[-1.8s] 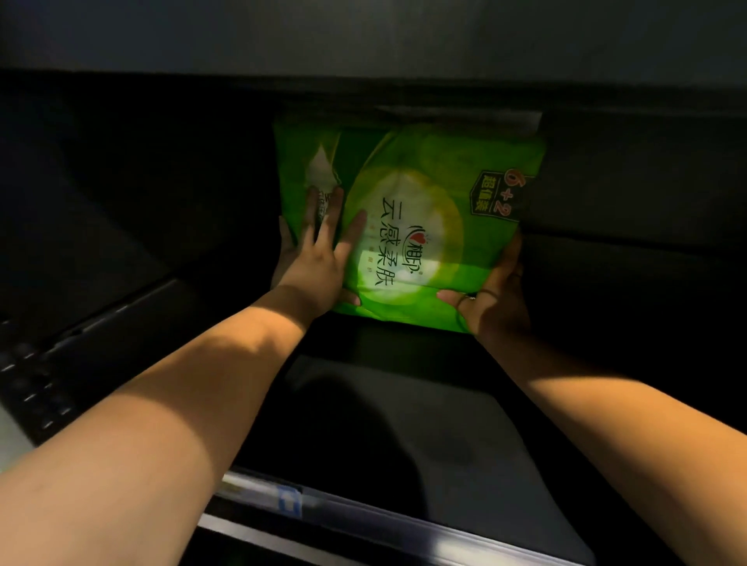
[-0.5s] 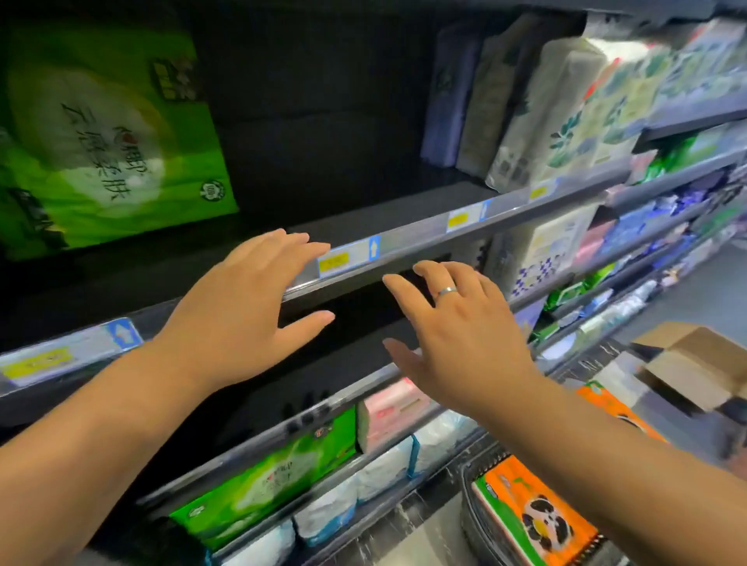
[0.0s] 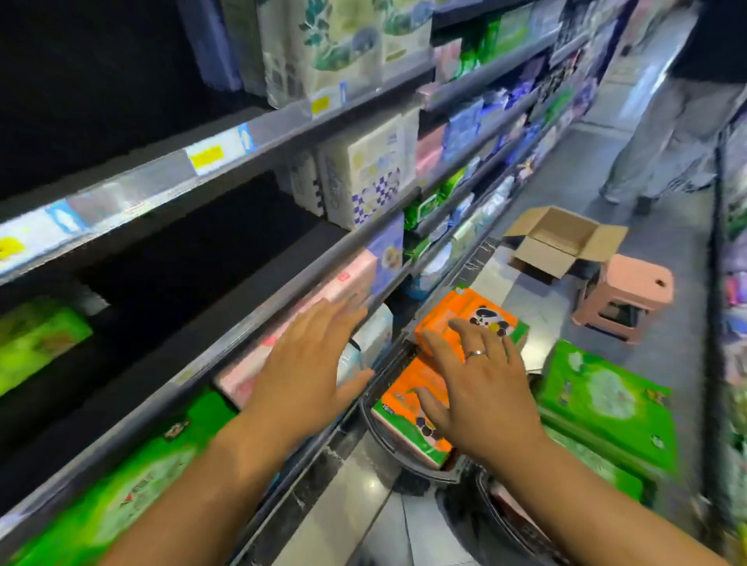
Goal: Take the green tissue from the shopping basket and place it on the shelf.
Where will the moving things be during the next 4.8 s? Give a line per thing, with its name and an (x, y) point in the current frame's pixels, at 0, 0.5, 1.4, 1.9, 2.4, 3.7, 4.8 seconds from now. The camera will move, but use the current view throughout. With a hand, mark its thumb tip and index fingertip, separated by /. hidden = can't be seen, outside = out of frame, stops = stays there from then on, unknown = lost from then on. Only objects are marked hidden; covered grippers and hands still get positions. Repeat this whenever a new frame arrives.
green tissue pack: (607, 403) (607, 403) (607, 403) (606, 397) (614, 405) (543, 442) hidden
left hand: (382, 373)/(370, 313) (567, 403)/(551, 352) (574, 393)/(567, 363) (575, 383)/(553, 361) (579, 394)/(553, 359) (468, 459)/(407, 435) unknown
right hand: (431, 389)/(442, 337) (598, 435)/(613, 393) (624, 419)/(649, 406) (629, 419)/(664, 421) (645, 423)/(676, 438) (593, 404)/(588, 361) outside

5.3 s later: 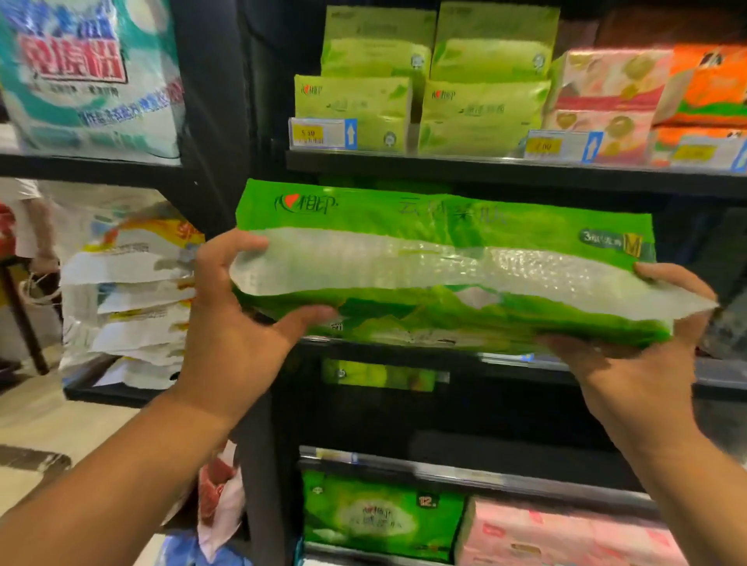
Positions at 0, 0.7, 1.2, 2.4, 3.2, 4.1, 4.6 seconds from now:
green tissue pack: (449, 271) (428, 260) (402, 249) (386, 234) (387, 232) (389, 256) hidden
left hand: (337, 304)/(260, 230) (350, 250)/(326, 210) (378, 256)/(341, 194) (360, 292)/(366, 231) (365, 285)/(373, 224) (494, 459)/(506, 398) outside
right hand: (534, 330)/(632, 273) (469, 267)/(512, 225) (421, 267)/(469, 250) (389, 286)/(405, 228) (399, 291)/(403, 235) (541, 461)/(577, 425) outside

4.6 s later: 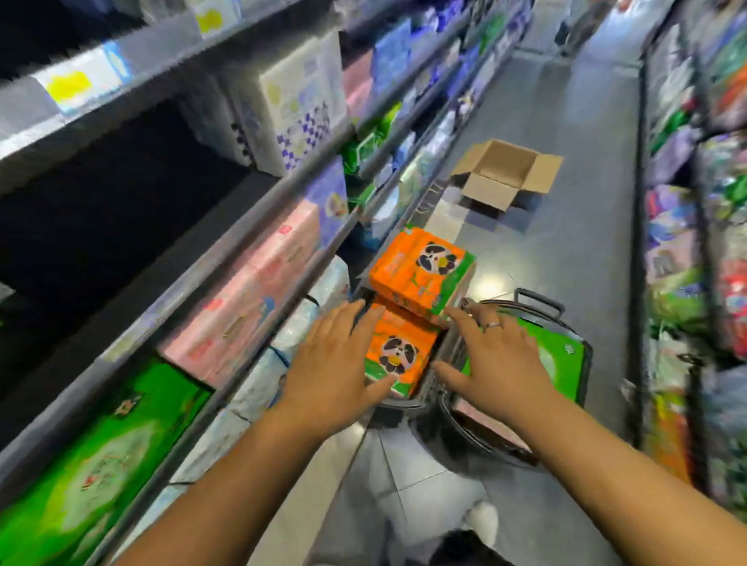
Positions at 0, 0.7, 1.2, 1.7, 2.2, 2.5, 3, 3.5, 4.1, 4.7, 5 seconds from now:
green tissue pack: (549, 356) (549, 356) (549, 356) (529, 356) (539, 353) (544, 350) (539, 362) (549, 347) (583, 283) (561, 307) (515, 329)
left hand: (399, 375)/(378, 303) (550, 343)/(531, 308) (502, 344)/(485, 322) (508, 342)/(485, 321) (513, 332)/(489, 320) (524, 311)/(500, 304) (517, 319)/(503, 311) (519, 322)/(513, 313) (529, 270)/(515, 254) (450, 322)/(437, 296) (356, 368)/(328, 333)
right hand: (430, 360)/(446, 305) (590, 358)/(608, 340) (548, 371)/(582, 368) (543, 363)/(587, 362) (564, 352)/(585, 364) (585, 347)/(599, 349) (586, 351)/(597, 354) (582, 350)/(594, 348) (643, 282)/(628, 283) (603, 278)/(594, 245) (551, 269)/(539, 223)

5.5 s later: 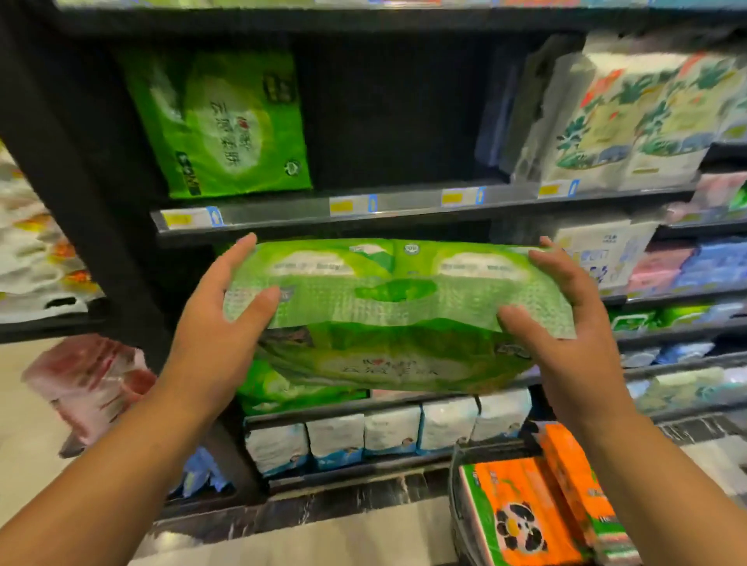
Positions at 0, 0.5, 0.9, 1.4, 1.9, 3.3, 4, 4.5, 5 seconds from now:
green tissue pack: (397, 313) (162, 121) (118, 66) (196, 68) (231, 101) (211, 121) stops
left hand: (266, 276)/(245, 223) (13, 115)/outside outside (67, 70)/(20, 14) (129, 89)/(107, 51) (214, 164)/(144, 102) (228, 181)/(194, 117) (312, 236)/(298, 180) (383, 355)/(389, 294)
right hand: (500, 306)/(520, 250) (320, 139)/(351, 69) (265, 84)/(286, 18) (290, 78)/(303, 35) (295, 94)/(300, 64) (243, 130)/(293, 122) (270, 169)/(292, 130) (341, 220)/(359, 189) (410, 353)/(451, 322)

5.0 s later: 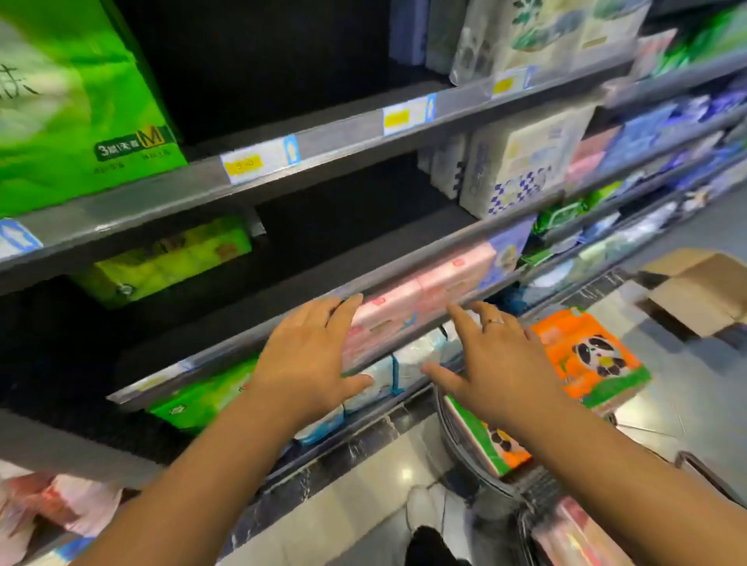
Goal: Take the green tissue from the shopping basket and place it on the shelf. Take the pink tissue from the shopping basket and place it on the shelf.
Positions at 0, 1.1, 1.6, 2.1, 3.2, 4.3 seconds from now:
pink tissue pack: (566, 539) (566, 539) (566, 539) outside (710, 539) (653, 473)
left hand: (387, 374)/(368, 286) outside/(693, 517) outside/(607, 532) (548, 561)/(578, 533) (704, 536)/(668, 461) (627, 420)/(559, 365)
right hand: (425, 363)/(456, 299) outside outside outside outside outside

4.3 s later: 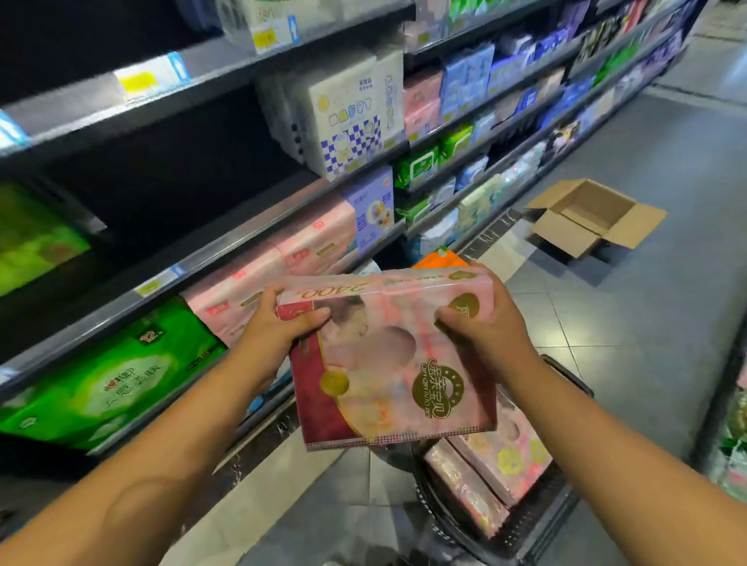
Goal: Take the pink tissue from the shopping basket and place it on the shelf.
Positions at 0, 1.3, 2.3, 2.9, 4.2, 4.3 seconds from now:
pink tissue pack: (392, 359) outside outside outside outside outside
left hand: (328, 317)/(305, 287) outside outside outside (37, 2)/outside (47, 0)/outside
right hand: (438, 312)/(460, 264) outside outside (112, 9)/outside (114, 17)/outside (124, 26)/outside

